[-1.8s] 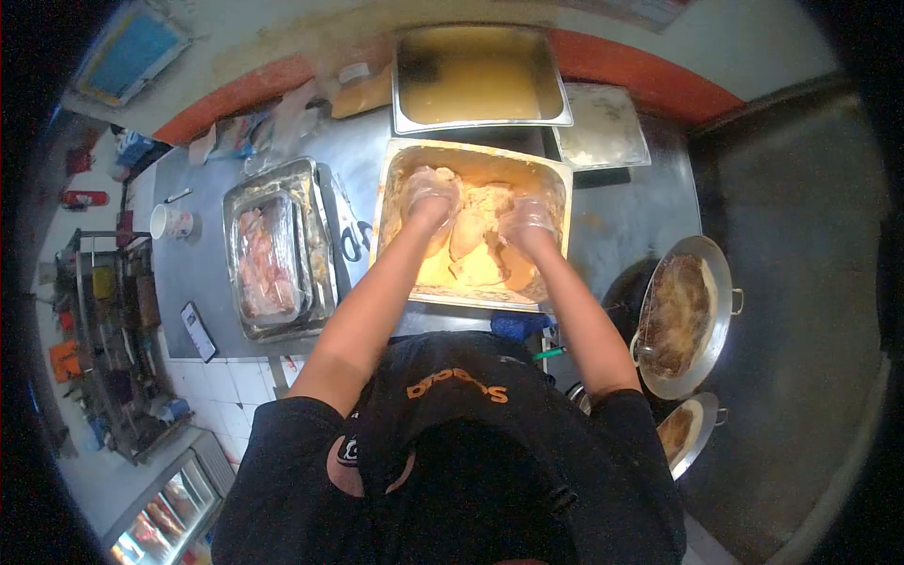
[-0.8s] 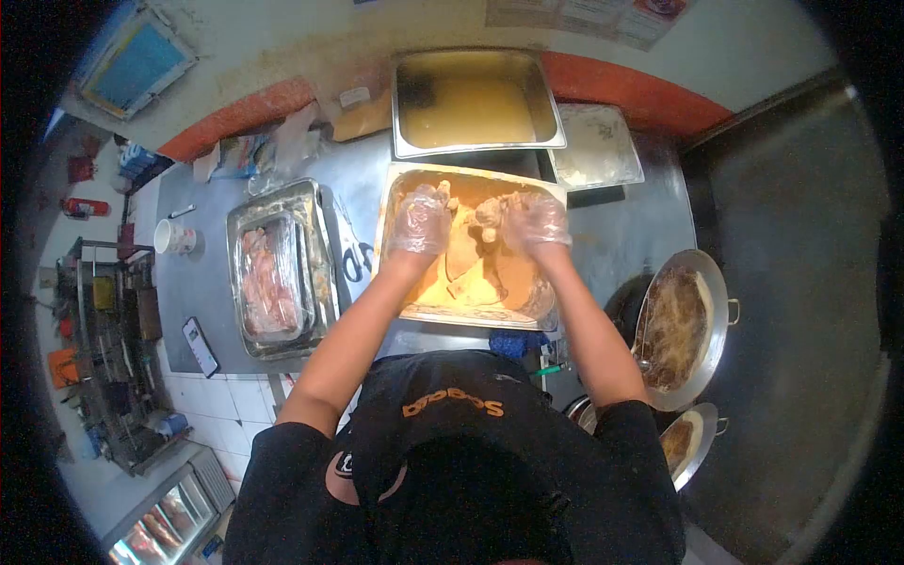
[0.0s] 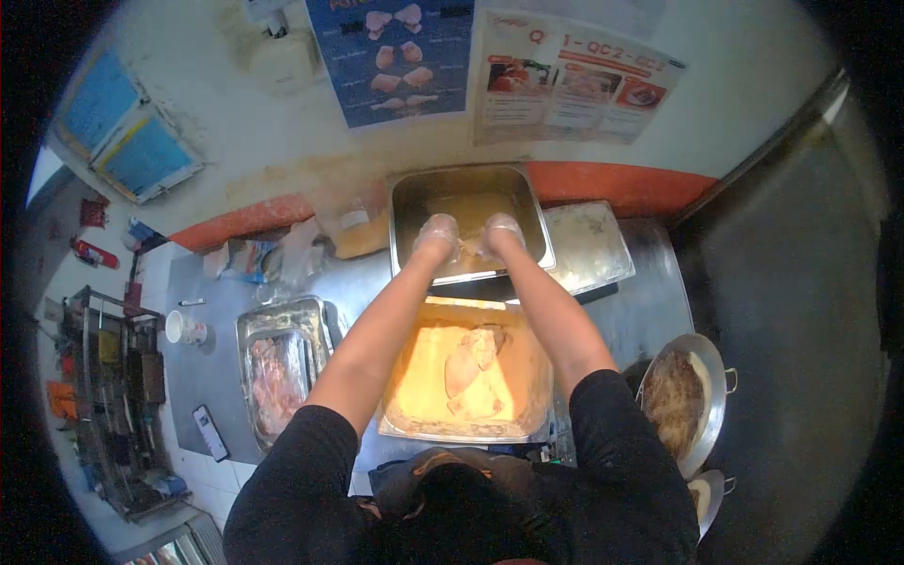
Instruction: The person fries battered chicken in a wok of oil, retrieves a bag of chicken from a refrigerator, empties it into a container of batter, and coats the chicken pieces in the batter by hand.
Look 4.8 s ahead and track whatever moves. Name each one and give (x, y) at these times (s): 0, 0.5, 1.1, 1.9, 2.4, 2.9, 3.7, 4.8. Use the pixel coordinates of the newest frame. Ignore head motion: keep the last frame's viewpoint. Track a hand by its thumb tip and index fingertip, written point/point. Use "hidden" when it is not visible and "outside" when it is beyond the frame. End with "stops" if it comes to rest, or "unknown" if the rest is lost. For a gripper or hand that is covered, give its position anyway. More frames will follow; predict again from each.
chicken piece: (451, 251) (449, 236) (454, 256) (415, 354) stops
chicken piece: (484, 249) (476, 227) (486, 256) (490, 395) stops
rounded chicken piece: (460, 370) (460, 370) (460, 370) (446, 396) (450, 326) (456, 234) (460, 226) (449, 361)
small chicken piece: (484, 346) (484, 346) (484, 346) (488, 356) (490, 362) (488, 233) (484, 226) (479, 352)
left hand: (454, 243)/(449, 236) (456, 225)/(453, 223) (445, 269)/(448, 254) (458, 370)/(456, 367) (446, 364)/(445, 361) (450, 246)/(445, 245) (463, 215)/(451, 213) (433, 359)/(436, 352)
right hand: (481, 242)/(489, 233) (482, 226)/(487, 221) (508, 262)/(514, 263) (475, 347)/(480, 346) (498, 361)/(509, 358) (496, 243)/(503, 235) (489, 224)/(498, 216) (487, 367)/(483, 359)

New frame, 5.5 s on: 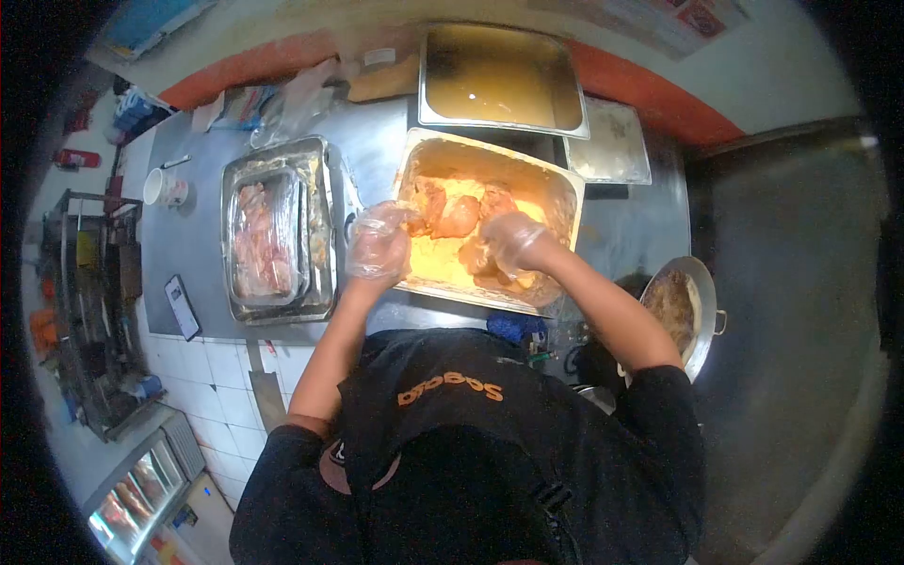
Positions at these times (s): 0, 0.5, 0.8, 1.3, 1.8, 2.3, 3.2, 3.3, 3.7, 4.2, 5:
chicken piece: hidden (507, 236) (517, 186) (504, 70) (511, 101) (524, 50) (524, 235) hidden hidden hidden hidden
left hand: (395, 234)/(408, 218) (403, 233)/(411, 219) (407, 228)/(417, 213) (413, 230)/(424, 214) (413, 232)/(423, 215) (413, 232)/(422, 217) (435, 217)/(440, 192) (444, 199)/(443, 186) (466, 186)/(461, 188) (449, 261)/(446, 250) (447, 190)/(441, 182)
right hand: (494, 251)/(492, 246) (504, 240)/(513, 239) (542, 173)/(545, 163) (511, 72)/(512, 68) (504, 95)/(513, 94) (540, 41)/(546, 44) (519, 208)/(522, 208) (516, 202)/(517, 208) (483, 188)/(480, 195) (490, 228)/(485, 234) (493, 190)/(498, 199)

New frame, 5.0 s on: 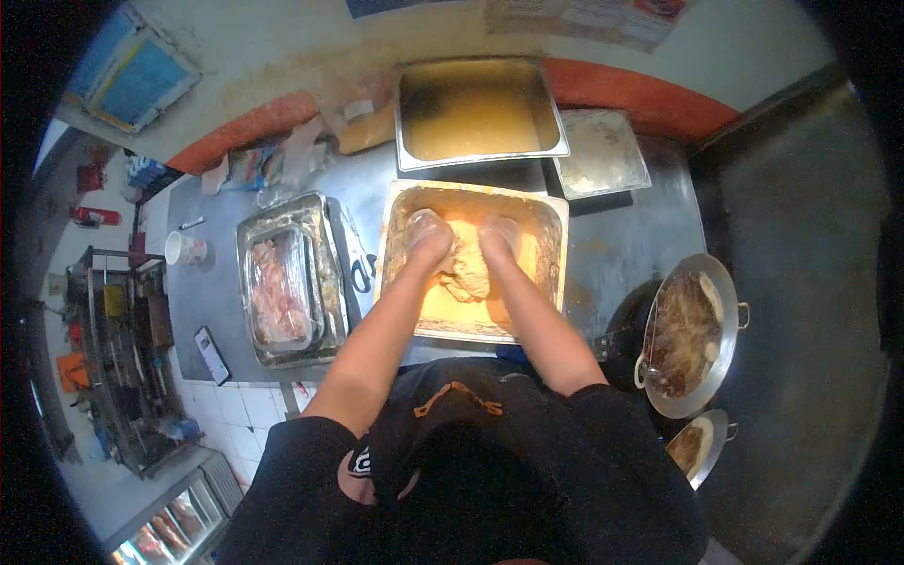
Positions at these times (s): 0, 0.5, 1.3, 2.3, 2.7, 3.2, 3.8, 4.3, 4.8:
left hand: (439, 229)/(434, 221) (447, 268)/(449, 265) (457, 226)/(458, 233) (435, 243)/(434, 241) (456, 253)/(473, 254) (468, 288)/(471, 296) (452, 228)/(460, 223) (446, 241)/(449, 243) (454, 232)/(453, 230)
right hand: (483, 222)/(490, 230) (485, 262)/(480, 262) (468, 230)/(466, 236) (505, 259)/(506, 262) (498, 248)/(485, 249) (471, 285)/(464, 284) (480, 231)/(469, 227) (499, 251)/(496, 250) (494, 247)/(497, 236)

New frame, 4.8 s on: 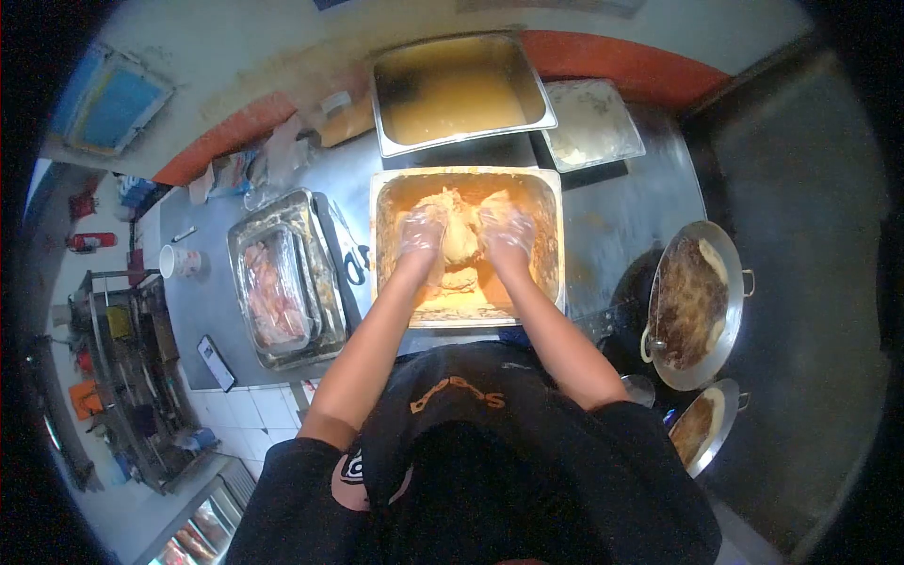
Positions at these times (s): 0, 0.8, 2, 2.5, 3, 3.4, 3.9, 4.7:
left hand: (443, 215)/(442, 213) (438, 247)/(432, 231) (443, 248)/(432, 236) (443, 242)/(441, 235) (438, 237)/(437, 220) (439, 257)/(439, 251) (479, 255)/(474, 245) (462, 288)/(463, 295)
right hand: (485, 227)/(487, 215) (503, 251)/(503, 241) (484, 244)/(489, 232) (477, 254)/(476, 249) (465, 223)/(475, 206) (473, 244)/(483, 231) (478, 197)/(465, 194) (498, 283)/(498, 278)

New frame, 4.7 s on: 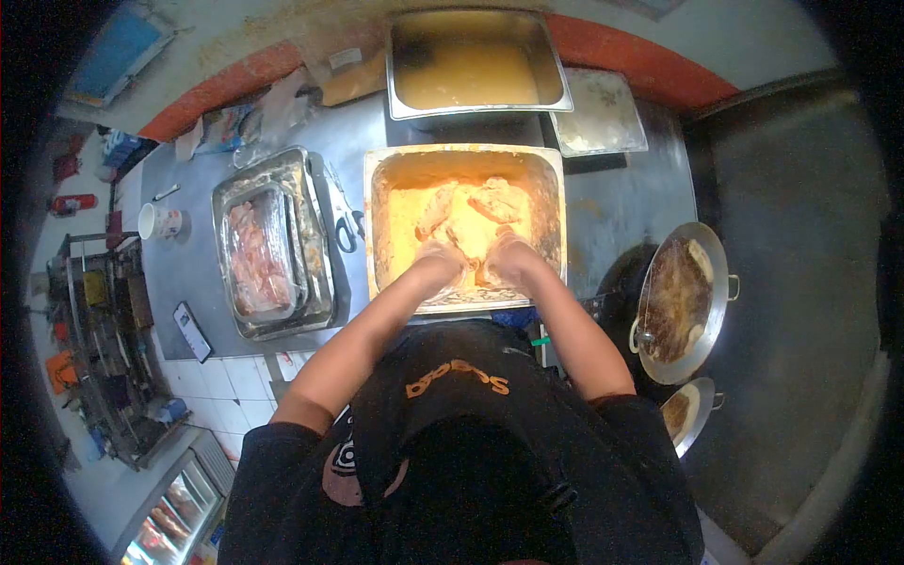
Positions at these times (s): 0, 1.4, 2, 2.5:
left hand: (460, 263)/(459, 270) (454, 233)/(463, 225) (458, 235)/(459, 226) (449, 263)/(443, 258)
right hand: (495, 261)/(495, 255) (469, 242)/(467, 247) (464, 248)/(465, 248) (482, 255)/(485, 243)

